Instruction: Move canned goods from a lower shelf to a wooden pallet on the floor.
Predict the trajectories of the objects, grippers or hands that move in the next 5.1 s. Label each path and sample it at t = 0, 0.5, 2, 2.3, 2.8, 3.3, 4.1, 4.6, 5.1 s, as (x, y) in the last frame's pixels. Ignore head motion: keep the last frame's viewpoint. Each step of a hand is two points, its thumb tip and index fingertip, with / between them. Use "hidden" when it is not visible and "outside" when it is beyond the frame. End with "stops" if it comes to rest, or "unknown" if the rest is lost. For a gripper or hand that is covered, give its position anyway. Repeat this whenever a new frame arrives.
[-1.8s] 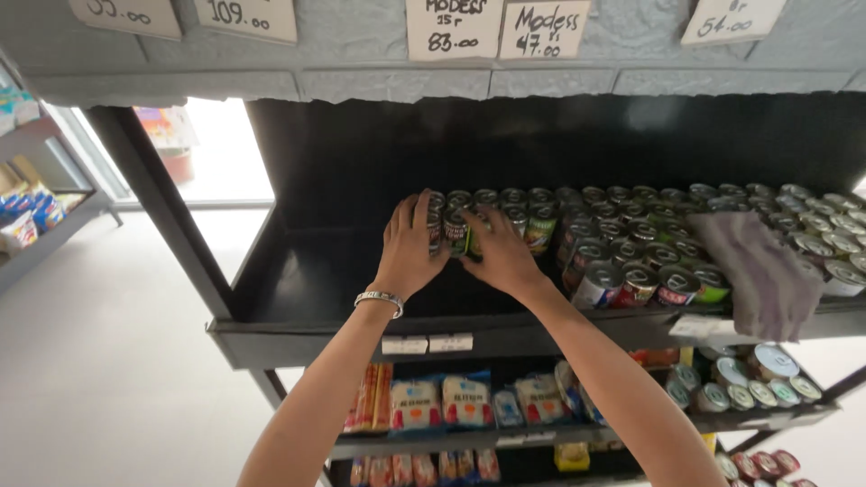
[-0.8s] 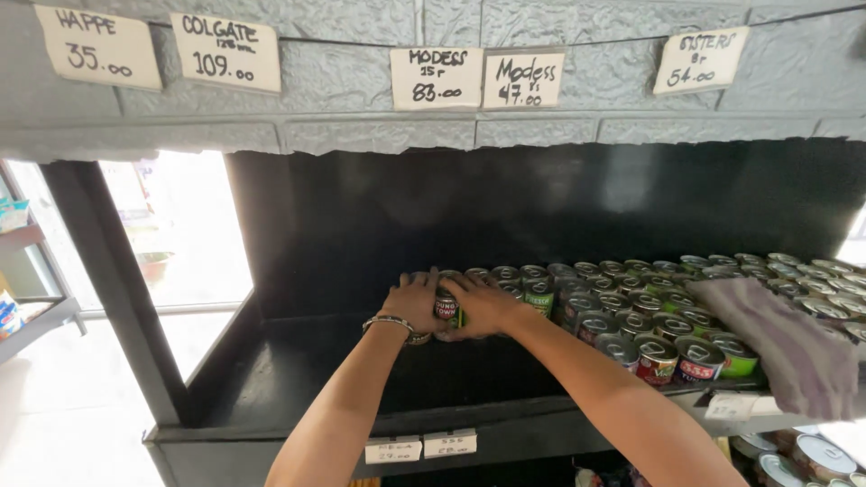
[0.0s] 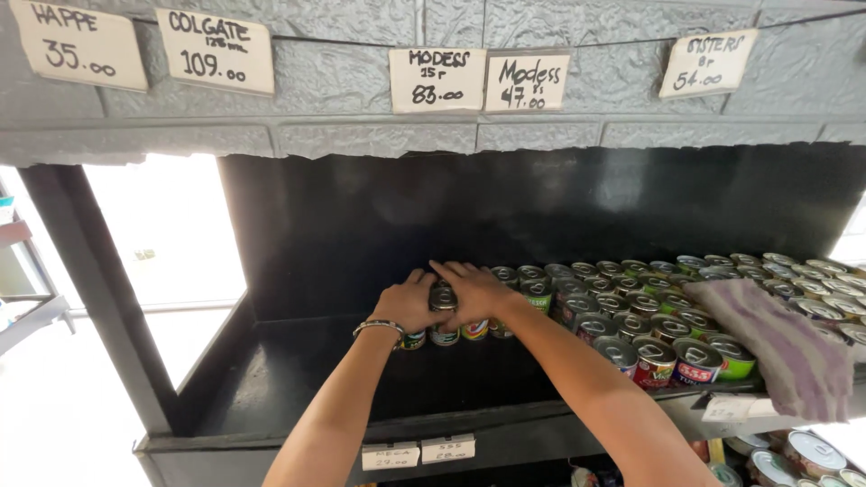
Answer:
red-labeled can with silver lid: hidden hidden (416, 299) (410, 286) (593, 348) outside outside outside outside
yellow-labeled can: (413, 337) (413, 337) (412, 349) (412, 330) (559, 405) outside hidden hidden hidden
green and white sardine can: (442, 314) (442, 314) (450, 321) (467, 311) (795, 417) outside outside outside outside
dark green can with yellow stripe: hidden hidden (451, 298) (459, 285) (732, 374) outside outside outside outside
left hand: (451, 312)/(433, 280) (442, 310)/(430, 282) (423, 320)/(427, 305) (403, 297)/(412, 280) (574, 363)/(605, 343) outside outside outside outside
right hand: (441, 334)/(434, 266) (434, 331)/(437, 277) (447, 352)/(442, 304) (469, 347)/(467, 286) outside/(757, 394) outside outside outside outside

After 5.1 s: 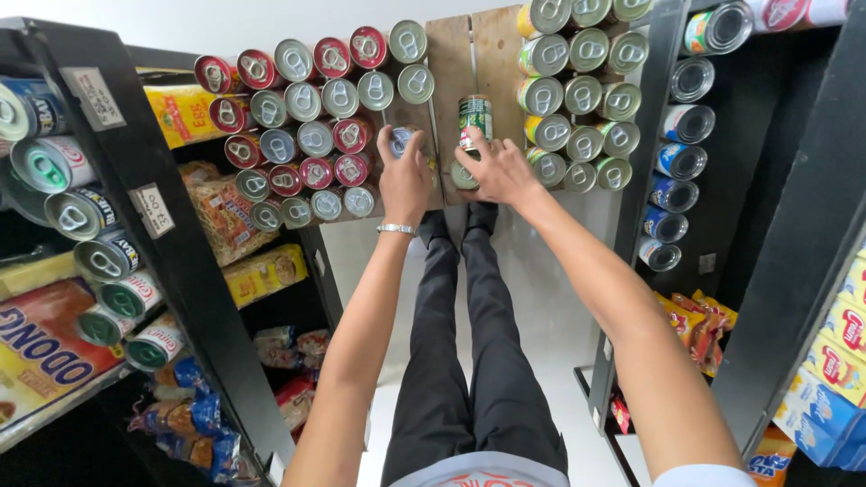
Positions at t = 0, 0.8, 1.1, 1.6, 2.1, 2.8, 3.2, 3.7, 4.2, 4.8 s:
red-labeled can with silver lid: (402, 139) (386, 134) (387, 130) (371, 125) stops
yellow-labeled can: hidden (424, 180) (424, 180) (424, 180) (424, 180) (424, 180) (424, 180) (424, 180) (427, 167) (430, 151)
green and white sardine can: (467, 170) (468, 159) (469, 150) (463, 114) (459, 81) (480, 39) (493, 12) (512, 25) (501, 14) (501, 14)
dark green can with yellow stripe: (475, 119) (479, 110) (476, 102) (484, 80) (490, 83) (497, 86) (502, 81) (505, 67) (500, 59) (500, 59)
bright green can: hidden hidden hidden (529, 168) (505, 150) (474, 127) (479, 123) (478, 110) (484, 118) (492, 127)
left hand: (418, 156)/(422, 134) (402, 159)/(388, 121) (404, 144)/(373, 107) (437, 192)/(411, 164) (450, 89)/(451, 46) (469, 57)/(476, 34) (494, 42)/outside (499, 44)/outside (474, 130)/(464, 88) (449, 188)/(438, 147)
right hand: (457, 187)/(458, 145) (456, 178)/(462, 137) (456, 173)/(467, 133) (458, 136)/(472, 80) (482, 107)/(477, 55) (491, 105)/(518, 65) (492, 104)/(519, 62) (492, 91)/(522, 52) (477, 128)/(491, 110) (484, 147)/(487, 115)

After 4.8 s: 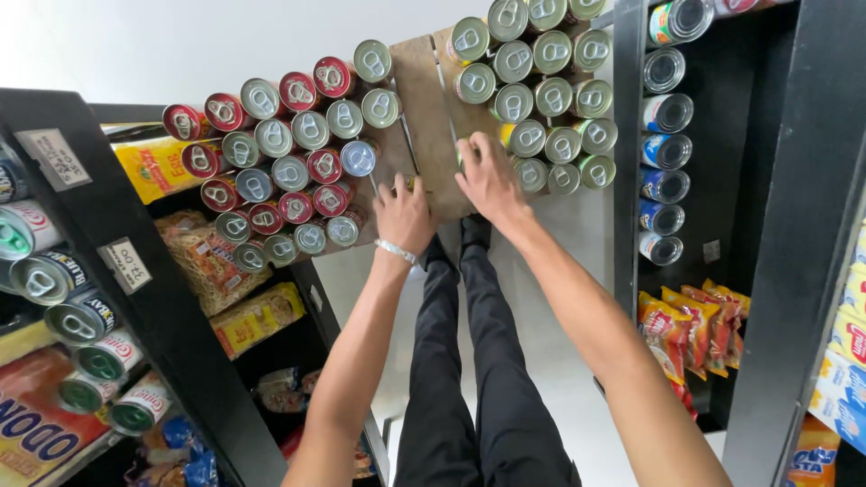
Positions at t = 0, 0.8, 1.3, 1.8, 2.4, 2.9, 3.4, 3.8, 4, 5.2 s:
yellow-labeled can: (410, 185) (467, 162) (476, 161) (463, 157) hidden hidden hidden hidden hidden hidden
bright green can: (467, 156) (464, 129) (464, 129) (464, 129) hidden hidden hidden hidden hidden hidden
left hand: (434, 219)/(417, 181) (461, 179)/(449, 157) (470, 170)/(461, 153) (442, 225)/(440, 210) outside outside outside outside outside outside
right hand: (462, 175)/(460, 144) (459, 210)/(481, 171) (467, 191)/(497, 169) (448, 255)/(449, 224) outside outside outside outside outside outside

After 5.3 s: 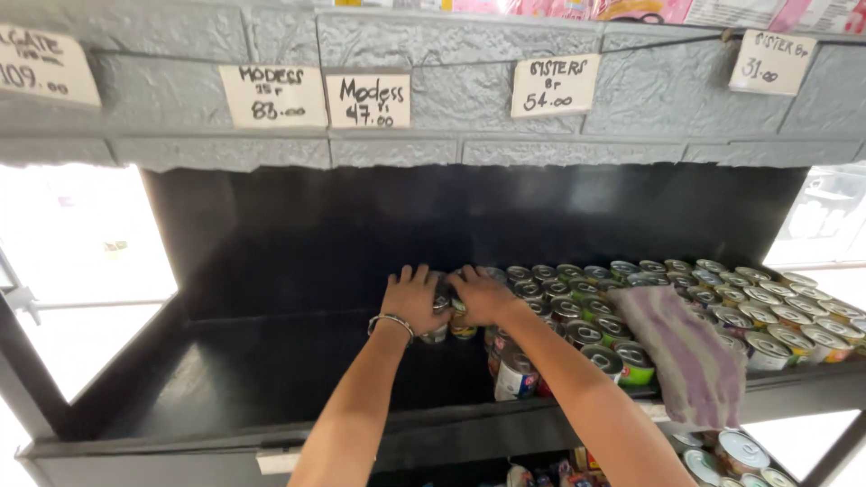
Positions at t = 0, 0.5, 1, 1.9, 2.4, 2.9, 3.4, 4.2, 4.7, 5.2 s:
green can with white panel: (436, 319) (436, 319) (436, 319) (436, 319) (433, 321) (427, 324) (402, 319) (420, 355) stops
yellow can with dark lettering: (406, 273) (406, 273) (406, 273) hidden hidden (390, 328) (371, 328) hidden hidden hidden
bright green can with red logo: (463, 323) (463, 323) (463, 323) (463, 323) (476, 322) (445, 306) (436, 320) (436, 316) stops
left hand: (450, 314)/(433, 277) (459, 313)/(437, 269) (449, 307)/(433, 285) (439, 301)/(423, 285) (453, 313)/(429, 293) (435, 315)/(412, 305) (409, 302)/(389, 303) (429, 355)/(411, 325) (436, 352)/(414, 325) (436, 349)/(416, 323)
right hand: (454, 323)/(451, 276) (452, 324)/(450, 273) (451, 320)/(444, 277) (449, 304)/(439, 276) (454, 306)/(434, 270) (439, 311)/(436, 281) (427, 322)/(439, 300) (441, 336)/(429, 298) (449, 335)/(425, 295) (446, 326)/(429, 290)

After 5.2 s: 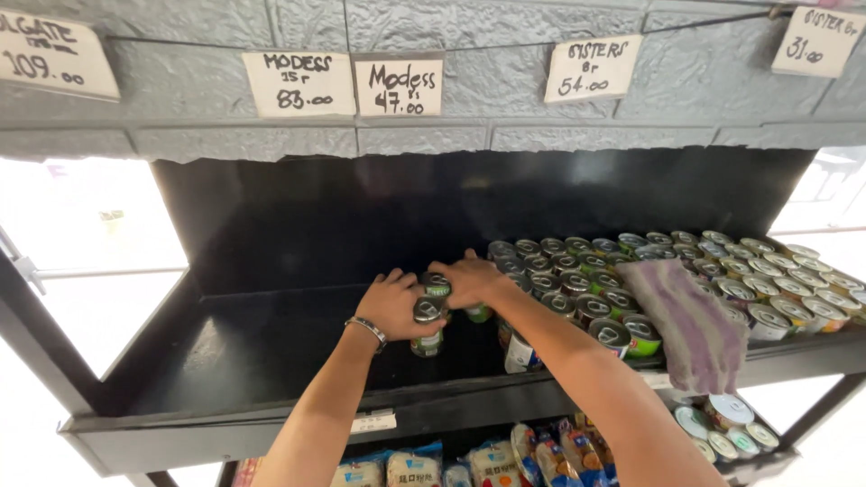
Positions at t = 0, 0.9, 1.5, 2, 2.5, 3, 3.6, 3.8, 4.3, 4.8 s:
green can with white panel: (428, 327) (432, 329) (428, 316) (434, 307) outside outside outside outside outside outside
bright green can with red logo: (436, 288) (444, 272) (452, 242) (476, 231) outside outside outside outside outside outside
bright green can with silver lid: hidden hidden (461, 265) (479, 254) hidden hidden hidden hidden outside outside
left hand: (439, 327)/(418, 300) (441, 328)/(422, 304) (437, 317)/(416, 293) (441, 312)/(414, 286) outside/(745, 439) outside outside outside outside outside
right hand: (448, 302)/(430, 265) (432, 286)/(451, 261) (444, 246)/(467, 230) (467, 232)/(492, 215) outside outside outside outside outside outside

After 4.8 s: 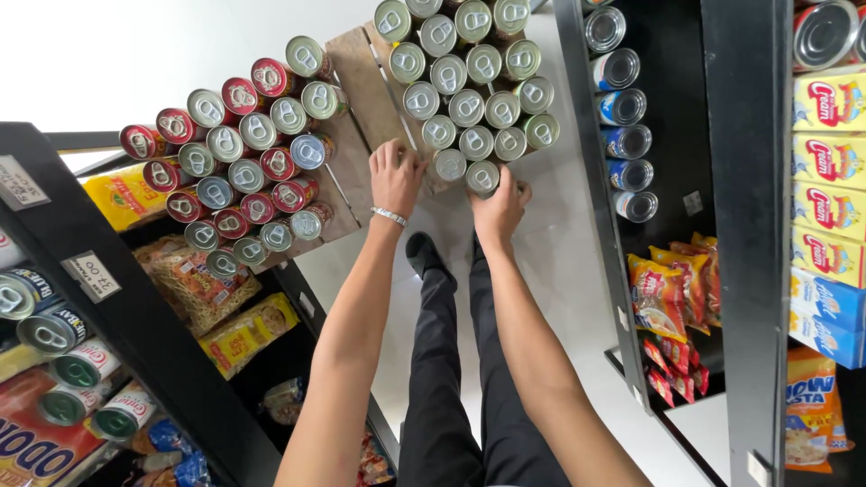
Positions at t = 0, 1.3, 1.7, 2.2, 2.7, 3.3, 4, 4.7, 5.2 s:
bright green can with silver lid: (521, 189) (433, 199) (432, 188) (416, 184) hidden hidden hidden hidden hidden
left hand: (429, 162)/(413, 164) (411, 180)/(399, 157) (435, 181)/(413, 163) (401, 199)/(380, 185) outside/(311, 478) outside outside outside outside
right hand: (466, 188)/(497, 165) (441, 200)/(454, 201) (442, 185)/(449, 185) (428, 216)/(433, 203) (382, 443)/(349, 419) outside outside outside outside

